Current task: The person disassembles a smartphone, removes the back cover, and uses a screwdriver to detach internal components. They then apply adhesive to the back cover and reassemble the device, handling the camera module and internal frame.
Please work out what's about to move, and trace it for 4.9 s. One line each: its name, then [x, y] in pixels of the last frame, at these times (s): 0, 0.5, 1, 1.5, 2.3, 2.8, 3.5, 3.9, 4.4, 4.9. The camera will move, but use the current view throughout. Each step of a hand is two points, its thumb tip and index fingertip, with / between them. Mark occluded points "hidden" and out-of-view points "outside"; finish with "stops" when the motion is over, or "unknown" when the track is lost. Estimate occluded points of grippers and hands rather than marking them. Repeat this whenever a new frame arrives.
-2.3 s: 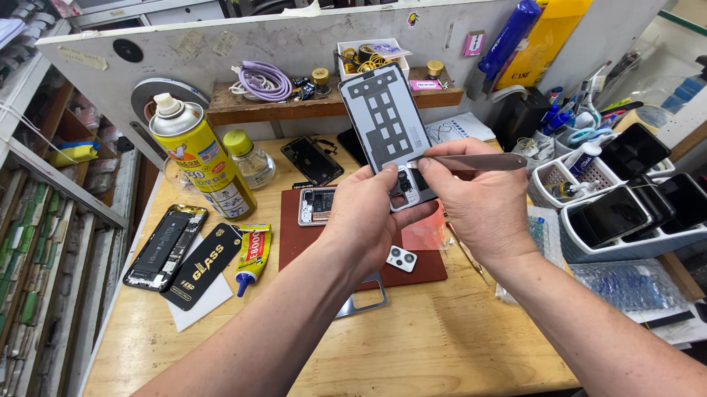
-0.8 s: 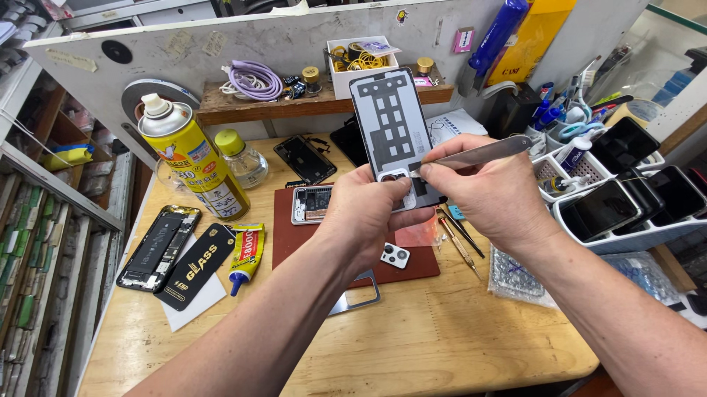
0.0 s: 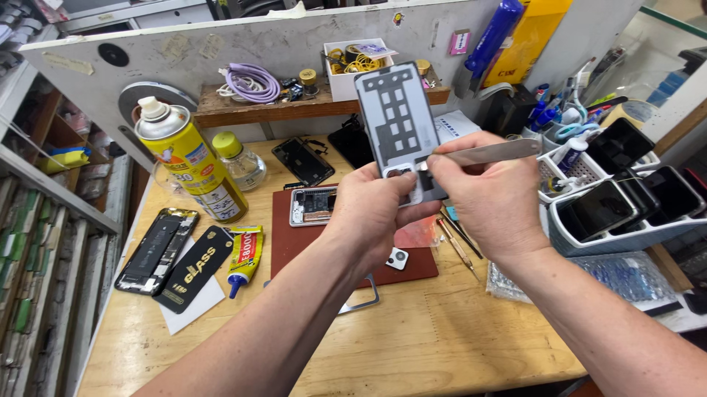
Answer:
white phone back cover: [398, 132] [397, 127] [391, 135] [393, 146] [397, 152] [396, 155] [394, 153] [380, 161] [381, 164] [371, 150]
flat metal pry tool: [482, 154] [480, 155] [471, 149] [465, 152] [462, 160] [458, 158] [469, 153] [574, 135] [508, 143] [465, 172]
small translucent dropper bottle: hidden hidden hidden hidden hidden hidden hidden [475, 168] [484, 151] [446, 182]
left hand: [412, 173]/[422, 165] [415, 169]/[424, 160] [408, 175]/[416, 164] [407, 183]/[417, 172] [407, 189]/[418, 181] [409, 190]/[419, 182] [410, 185]/[416, 175] [388, 190]/[396, 187] [368, 181]/[392, 177] [359, 172]/[386, 172]
right hand: [434, 158]/[437, 158] [431, 158]/[435, 155] [423, 167]/[423, 165] [420, 181]/[422, 176] [425, 190]/[424, 186] [427, 187]/[427, 185] [432, 177]/[432, 175] [527, 154]/[517, 139] [471, 166]/[482, 151] [438, 192]/[436, 172]

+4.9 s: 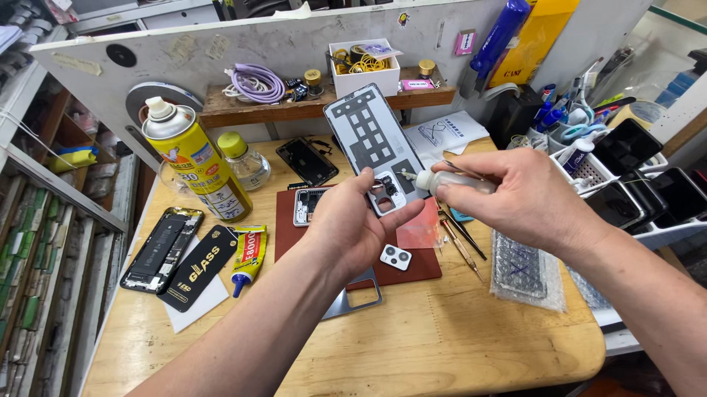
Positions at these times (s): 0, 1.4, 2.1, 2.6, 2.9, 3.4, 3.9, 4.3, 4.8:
white phone back cover: [376, 149] [364, 162] [366, 165] [365, 159] [383, 153] [407, 162] [409, 163] [407, 165] [366, 174]
flat metal pry tool: [470, 172] [524, 148] [493, 158] [511, 154] [578, 133] [516, 162] [512, 175] [507, 181] [524, 170]
small translucent dropper bottle: [451, 182] [491, 162] [471, 165] stops
left hand: [364, 170]/[391, 171] [354, 176]/[368, 180] [363, 176]/[373, 184] [375, 180]/[385, 182] [389, 181]/[399, 183] [417, 192]/[428, 192] [417, 190]/[435, 191] [421, 193]/[437, 193] [387, 202]/[389, 193]
right hand: [442, 191]/[441, 171] [491, 158]/[496, 153] [473, 180]/[485, 160] [493, 169]/[505, 150] [581, 108]/[541, 128] [464, 166]/[461, 158] [464, 180]/[465, 170] [462, 181]/[462, 173] [497, 179]/[498, 176]

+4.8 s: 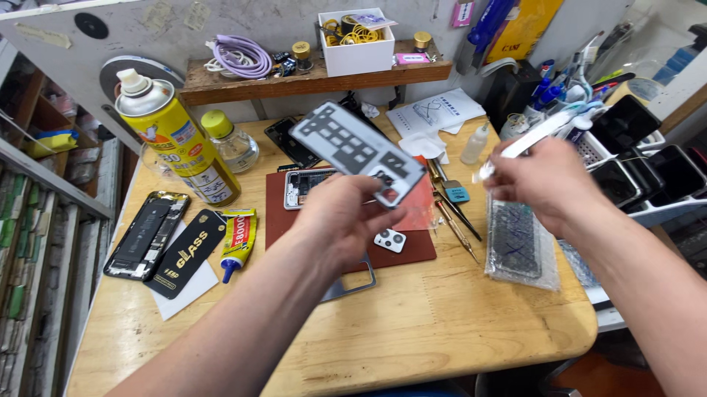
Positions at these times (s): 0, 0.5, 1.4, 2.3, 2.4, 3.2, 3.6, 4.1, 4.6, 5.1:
white phone back cover: [358, 152] [315, 181] [375, 155] [385, 148] [387, 147] [386, 158] stops
flat metal pry tool: [524, 143] [470, 189] [470, 218] [470, 218] [470, 218] [470, 218] [470, 218] hidden hidden hidden
black curved tweezers: [458, 213] [458, 213] [459, 149] [431, 180] [430, 182] [439, 178] [448, 164] [431, 181] [434, 184] [449, 199]
left hand: [379, 181]/[382, 172] [337, 210]/[337, 204] [369, 170]/[388, 169] [381, 168]/[401, 170] [387, 170]/[407, 172] [382, 171]/[400, 171] [382, 174]/[400, 173] [387, 178]/[405, 178] [393, 182]/[408, 177] [396, 188]/[409, 180]
right hand: [494, 156]/[495, 153] [471, 204]/[481, 198] [462, 161]/[451, 165] [431, 183]/[426, 182] [433, 187]/[428, 184] [440, 189]/[436, 184] [446, 180]/[442, 175] [430, 192]/[426, 182] [433, 194]/[426, 181] [433, 201]/[423, 187]

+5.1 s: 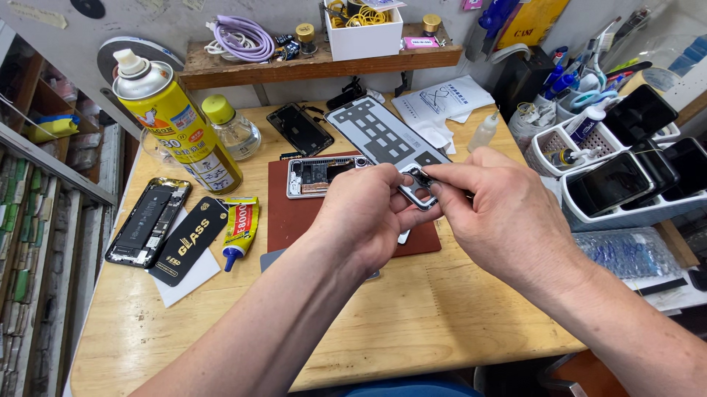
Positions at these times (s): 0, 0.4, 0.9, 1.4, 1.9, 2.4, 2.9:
white phone back cover: [389, 148] [392, 149] [393, 142] [403, 145] [376, 156] [372, 167] [373, 171]
black curved tweezers: [455, 189] [454, 190] [470, 170] [487, 149] [493, 170] [482, 187] [486, 189]
left hand: [400, 177]/[414, 169] [400, 176]/[413, 168] [404, 171]/[418, 163] [401, 168]/[421, 161] [391, 136]/[407, 123] [380, 142]/[399, 127] [379, 147]/[400, 125]
right hand: [439, 191]/[429, 176] [440, 192]/[428, 174] [458, 173]/[446, 161] [464, 162]/[460, 166] [459, 171]/[456, 157] [450, 187]/[447, 167] [452, 186]/[450, 167]

